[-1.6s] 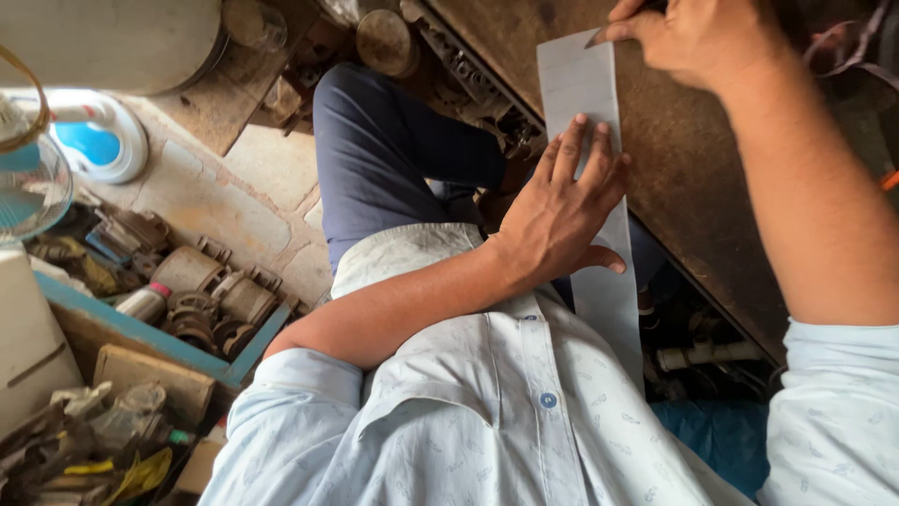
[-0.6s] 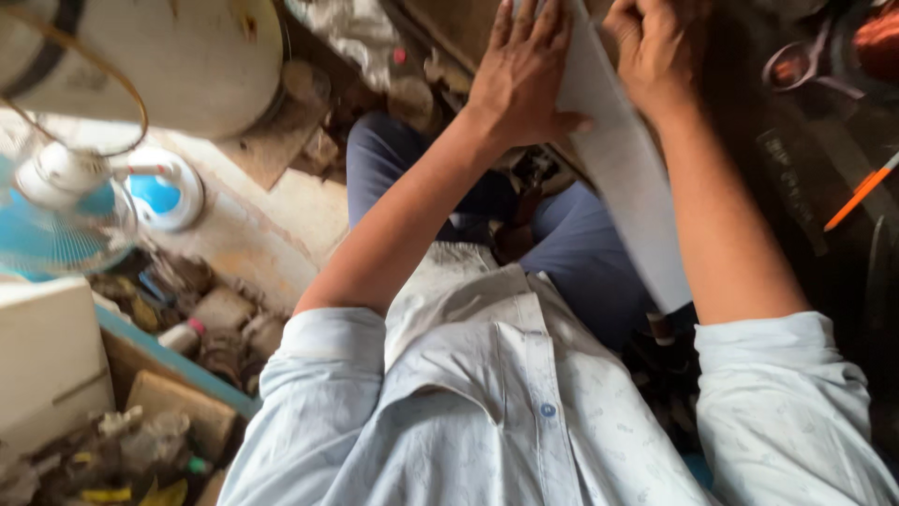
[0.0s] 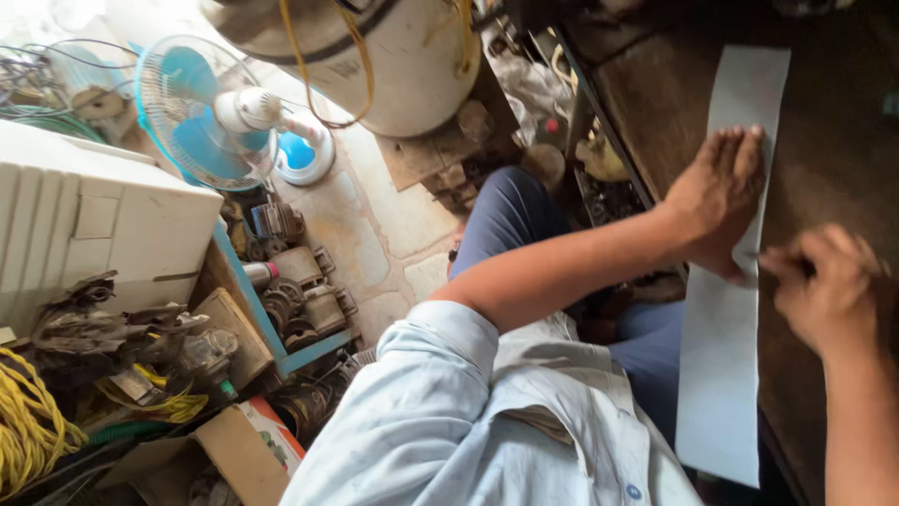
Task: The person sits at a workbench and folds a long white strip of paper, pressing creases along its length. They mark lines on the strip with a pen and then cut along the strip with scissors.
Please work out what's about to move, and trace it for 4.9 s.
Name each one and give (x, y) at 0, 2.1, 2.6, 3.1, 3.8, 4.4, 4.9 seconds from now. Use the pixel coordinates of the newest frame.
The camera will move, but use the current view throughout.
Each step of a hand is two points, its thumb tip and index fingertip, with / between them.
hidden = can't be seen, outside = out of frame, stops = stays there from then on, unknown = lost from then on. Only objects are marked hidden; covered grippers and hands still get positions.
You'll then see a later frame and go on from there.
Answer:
long white paper strip: (723, 274) (760, 281) (752, 270) (744, 259) (739, 258) (713, 260) (759, 192)
small metal blade: (761, 257) (795, 279) (770, 305) (766, 347) (771, 308) (761, 327) (774, 212)
left hand: (739, 285)/(750, 148) (766, 283)/(741, 197) unknown
right hand: (763, 251)/(783, 260) (810, 285)/(822, 290) (780, 310)/(791, 324) (780, 338)/(792, 354) (774, 302)/(798, 314) (769, 329)/(780, 334) (774, 202)/(792, 204)

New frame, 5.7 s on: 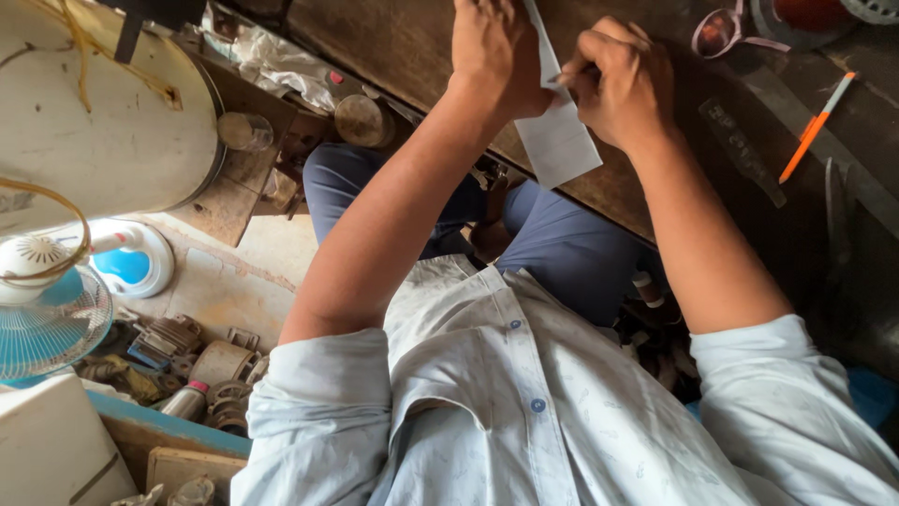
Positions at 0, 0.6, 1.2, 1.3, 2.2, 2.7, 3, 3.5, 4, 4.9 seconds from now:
long white paper strip: (541, 49) (544, 47) (546, 63) (546, 63) (574, 126) (577, 127) (578, 124) (576, 119) (572, 108) (509, 56)
small metal blade: (559, 79) (569, 109) (587, 139) (595, 151) (589, 165) (591, 162) (591, 167) (594, 166) (595, 164) (584, 9)
left hand: (550, 105)/(507, 31) (558, 118)/outside (551, 127)/(515, 30) (547, 127)/(515, 28) (575, 172)/(533, 63) (580, 171)/(540, 65) (577, 169)/(538, 52) (574, 167)/(547, 42) (575, 167)/(541, 40) (567, 196)/(552, 118)
right hand: (574, 80)/(584, 80) (582, 96)/(591, 96) (595, 132)/(610, 142) (598, 137)/(609, 140) (605, 150)/(615, 160) (610, 144)/(617, 154) (607, 156)/(613, 154) (612, 152)/(617, 154) (613, 157)/(622, 156) (593, 12)/(596, 9)

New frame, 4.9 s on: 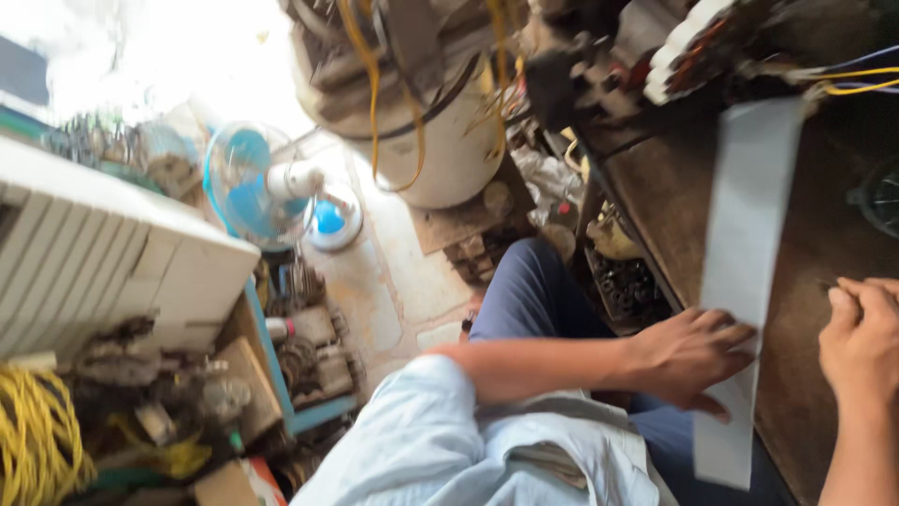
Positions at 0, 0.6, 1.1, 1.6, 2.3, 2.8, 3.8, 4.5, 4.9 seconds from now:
long white paper strip: (739, 281) (708, 300) (739, 397) outside outside outside (719, 499) (712, 498) (689, 493)
small metal blade: (832, 290) (848, 331) stops
left hand: (723, 420)/(749, 348) (666, 437)/(659, 416) (591, 334)/(599, 321) (666, 440)/(679, 426) outside outside (710, 480)/(721, 454) (694, 466)/(695, 454) (684, 487)/(710, 486)
right hand: (834, 299)/(837, 298) (702, 327)/(766, 292) unknown

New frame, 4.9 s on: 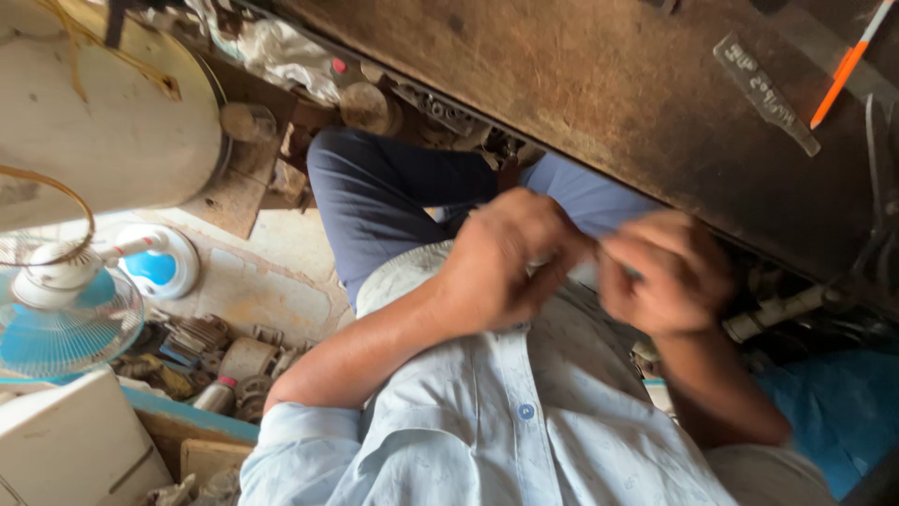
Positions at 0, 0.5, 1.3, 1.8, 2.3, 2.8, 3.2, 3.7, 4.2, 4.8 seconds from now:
long white paper strip: (579, 267) (656, 263) (617, 186) (591, 194) (589, 188) (581, 209) (568, 252) (569, 256) (559, 265) (549, 253)
left hand: (572, 266)/(588, 252) (633, 267)/(642, 248) (581, 188)/(586, 178) (579, 185)/(585, 176) (580, 178)/(584, 177) (570, 204)/(569, 200) (559, 233)/(562, 232) (562, 242)/(566, 243) (545, 252)/(548, 253) (535, 246)/(530, 238)
right hand: (604, 240)/(611, 238) (653, 257)/(680, 247) (621, 186)/(623, 191) (612, 184)/(615, 191) (603, 188)/(608, 190) (589, 207)/(596, 196) (577, 239)/(592, 229) (574, 251)/(588, 240) (563, 255)/(574, 248) (547, 238)/(558, 239)

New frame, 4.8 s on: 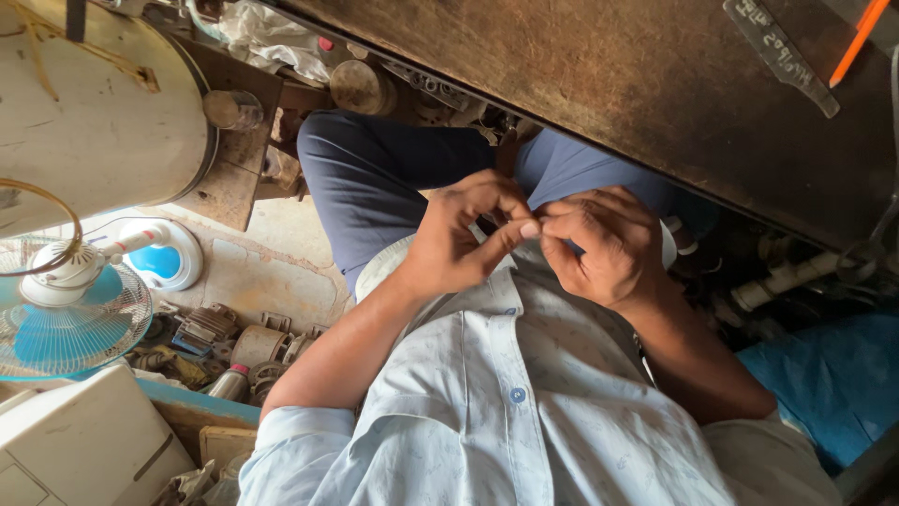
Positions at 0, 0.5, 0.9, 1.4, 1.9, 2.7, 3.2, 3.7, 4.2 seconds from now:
long white paper strip: (545, 236) (528, 256) (527, 242) (555, 183) (592, 200) (663, 232) (656, 222) (659, 236) (655, 239)
left hand: (530, 229)/(524, 221) (516, 244)/(520, 235) (513, 242)/(526, 225) (547, 194)/(545, 179) (542, 205)/(552, 183) (519, 221)/(536, 207) (526, 209)/(528, 202) (521, 213)/(530, 208) (528, 210)/(535, 204)
right hand: (543, 220)/(554, 221) (531, 246)/(539, 239) (540, 231)/(544, 223) (562, 180)/(571, 182) (573, 192)/(582, 182) (554, 218)/(558, 211) (545, 211)/(548, 212) (551, 217)/(553, 213) (551, 222)/(552, 216)

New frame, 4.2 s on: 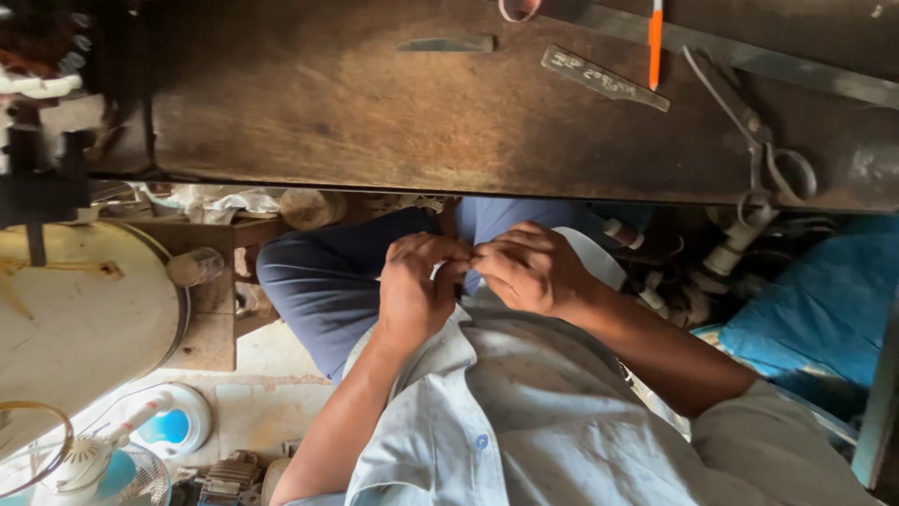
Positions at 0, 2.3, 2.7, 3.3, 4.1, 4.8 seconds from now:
long white paper strip: (576, 250) (548, 284) (550, 272) (569, 272) (467, 276) (468, 246)
left hand: (462, 263)/(465, 257) (459, 264)/(465, 260) (479, 261)/(483, 255) (458, 267)/(455, 259) (451, 276)/(456, 260) (468, 247)/(466, 238)

